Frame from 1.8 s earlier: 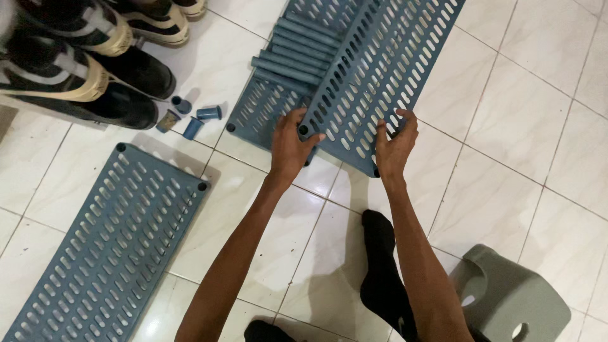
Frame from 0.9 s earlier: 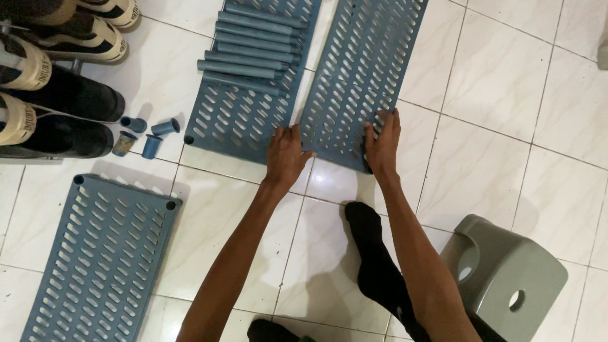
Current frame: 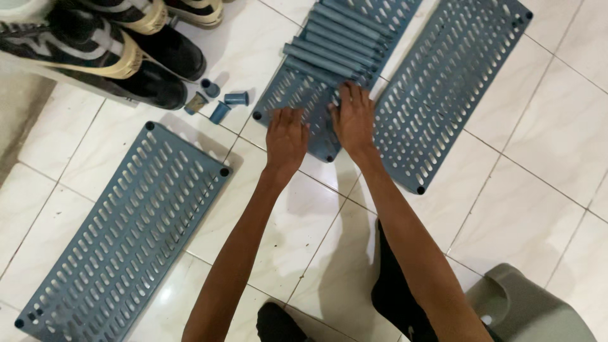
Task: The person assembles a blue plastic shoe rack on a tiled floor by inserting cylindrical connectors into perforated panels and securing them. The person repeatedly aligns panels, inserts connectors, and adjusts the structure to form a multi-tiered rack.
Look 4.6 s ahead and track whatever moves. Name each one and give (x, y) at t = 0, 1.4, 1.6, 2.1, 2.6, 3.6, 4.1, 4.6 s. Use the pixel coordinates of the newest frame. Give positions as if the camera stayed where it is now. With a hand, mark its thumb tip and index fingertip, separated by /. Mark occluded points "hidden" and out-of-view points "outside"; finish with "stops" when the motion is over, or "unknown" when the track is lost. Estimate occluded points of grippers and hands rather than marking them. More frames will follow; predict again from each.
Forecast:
blue perforated shelf panel: (123, 242) (123, 242) (123, 242) (123, 242) (139, 260) (133, 266) (130, 269) (122, 273)
blue plastic tube: (315, 73) (185, 140) (173, 141) (166, 146) (151, 157) (151, 162) (126, 175) (124, 173)
left hand: (306, 124)/(303, 109) (161, 215)/(155, 199) (164, 218)/(163, 212) (171, 219)/(161, 205) (186, 213)/(160, 189) (200, 213)/(157, 185) (207, 223)/(157, 187) (211, 227)/(154, 188)
right hand: (332, 105)/(340, 85) (182, 156)/(182, 143) (168, 153)/(168, 139) (168, 158)/(167, 146) (165, 169)/(156, 153) (158, 174)/(155, 159) (110, 179)/(114, 177) (108, 150)/(109, 148)

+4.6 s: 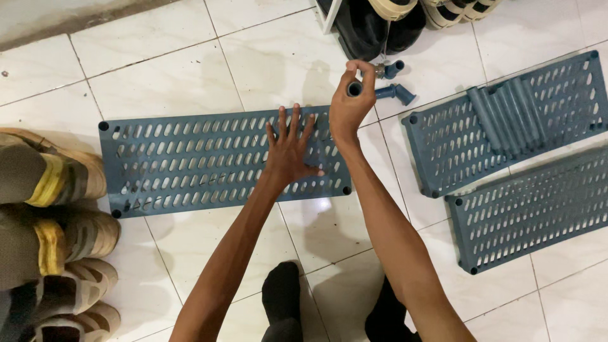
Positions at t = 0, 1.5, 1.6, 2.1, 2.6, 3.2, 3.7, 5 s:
blue perforated shelf panel: (226, 160) (226, 158) (228, 159) (237, 160) (237, 160) (237, 160) (237, 160) (227, 143)
blue plastic tube: (351, 92) (352, 94) (354, 93) (342, 52) stops
blue plastic tube: (485, 119) (485, 119) (485, 119) (485, 119) (485, 119) (472, 114) (429, 122) (363, 140)
left hand: (321, 177)/(312, 115) (321, 177)/(312, 114) (321, 178)/(312, 115) (336, 161)/(334, 124) (424, 158)/(439, 133) (421, 149)/(436, 125) (388, 169)/(395, 140) (337, 156)/(344, 127)
right hand: (350, 67)/(349, 66) (348, 73)/(341, 93) (345, 73)/(343, 97) (406, 110)/(411, 111) (485, 143)/(505, 134) (471, 145)/(483, 135) (411, 146)/(416, 144) (356, 151)/(360, 143)

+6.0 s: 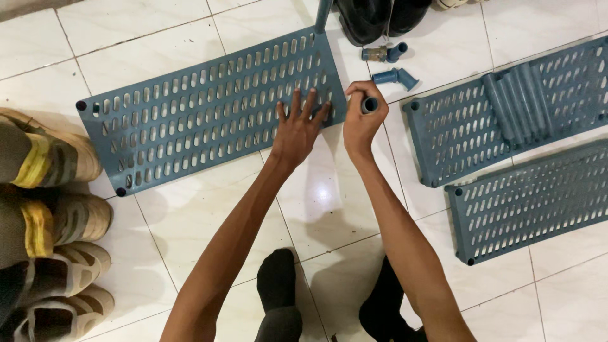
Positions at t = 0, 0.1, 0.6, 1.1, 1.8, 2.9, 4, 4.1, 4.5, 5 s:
blue plastic tube: (499, 106) (499, 106) (499, 106) (499, 106) (499, 106) (492, 94) (361, 135) (345, 133) (331, 116) (281, 116)
left hand: (318, 128)/(327, 102) (318, 127)/(327, 102) (315, 130)/(325, 102) (311, 125)/(322, 102) (331, 129)/(339, 116) (437, 113)/(449, 101) (298, 135)/(303, 121) (273, 147)/(268, 126) (249, 152)/(247, 137) (240, 154)/(243, 139)
right hand: (357, 90)/(349, 93) (359, 88)/(351, 90) (350, 107)/(333, 102) (349, 89)/(345, 102) (372, 116)/(381, 95) (485, 124)/(501, 113) (339, 141)/(347, 131) (325, 142)/(335, 138) (314, 136)/(326, 123) (281, 136)/(288, 125)

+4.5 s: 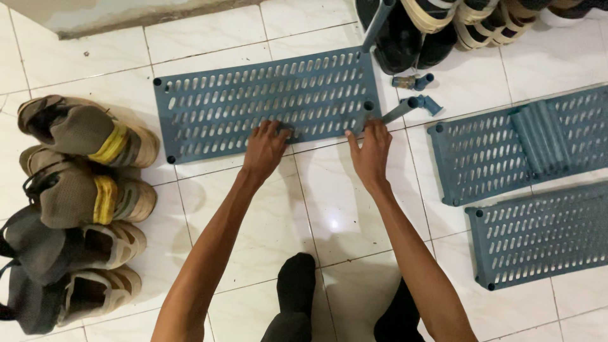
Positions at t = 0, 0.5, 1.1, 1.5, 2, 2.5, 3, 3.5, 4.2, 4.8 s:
blue plastic tube: (367, 116) (328, 109) (248, 107) (195, 85) (169, 64) (157, 73) (158, 75) (154, 73) (153, 75) (172, 77)
left hand: (286, 145)/(288, 132) (280, 145)/(284, 133) (200, 149)/(189, 133) (186, 132)/(171, 110) (186, 113)/(164, 96) (183, 114)/(162, 94) (183, 117)/(162, 95) (184, 116)/(163, 97) (186, 119)/(165, 98) (187, 120)/(168, 99)
right hand: (348, 135)/(360, 125) (321, 129)/(328, 121) (236, 121)/(237, 115) (181, 93)/(185, 85) (152, 68)/(158, 61) (139, 84)/(142, 75) (133, 85)/(141, 77) (122, 78)/(126, 87) (112, 76)/(113, 81) (134, 75)/(132, 84)

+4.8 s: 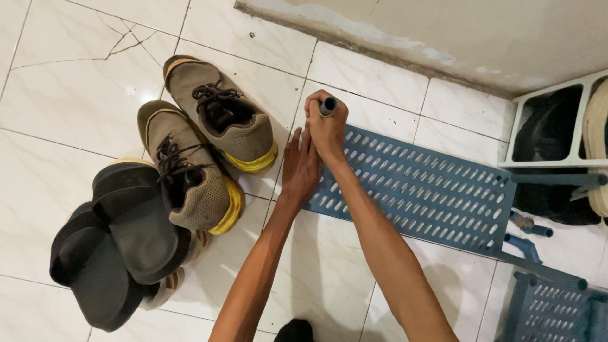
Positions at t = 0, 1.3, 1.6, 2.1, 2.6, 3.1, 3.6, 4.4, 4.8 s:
blue plastic tube: (327, 107) (296, 86) stops
blue plastic tube: hidden (566, 302) (566, 302) (566, 302) (566, 302) (566, 299) (552, 292) (532, 292) (456, 224)
left hand: (319, 156)/(315, 129) (413, 198)/(421, 179) (448, 230)/(460, 215) (479, 278)/(497, 267) (502, 321)/(528, 307) (519, 308)/(524, 297) (519, 299)/(533, 292) (481, 276)/(508, 271) (409, 227)/(422, 215)
right hand: (313, 103)/(306, 109) (469, 210)/(478, 198) (511, 255)/(513, 250) (553, 310)/(558, 306) (544, 318)/(563, 321) (537, 304)/(567, 311) (539, 306)/(552, 307) (514, 284)/(530, 287) (436, 228)/(452, 218)

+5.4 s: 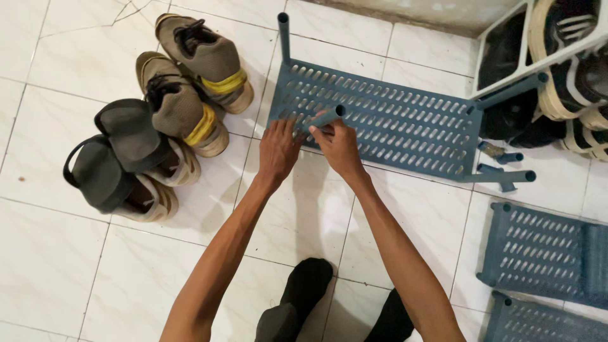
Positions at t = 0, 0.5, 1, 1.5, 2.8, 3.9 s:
blue plastic tube: (323, 119) (279, 112) (270, 119) (268, 124) (270, 126) (277, 125)
left hand: (303, 136)/(295, 117) (265, 143)/(263, 126) (263, 149)/(259, 129) (265, 138)/(261, 130) (266, 143)/(265, 137) (265, 146)/(265, 136)
right hand: (311, 128)/(318, 115) (270, 123)/(275, 111) (265, 129)/(262, 114) (262, 134)/(268, 123) (255, 104)/(263, 125) (260, 115)/(256, 124)

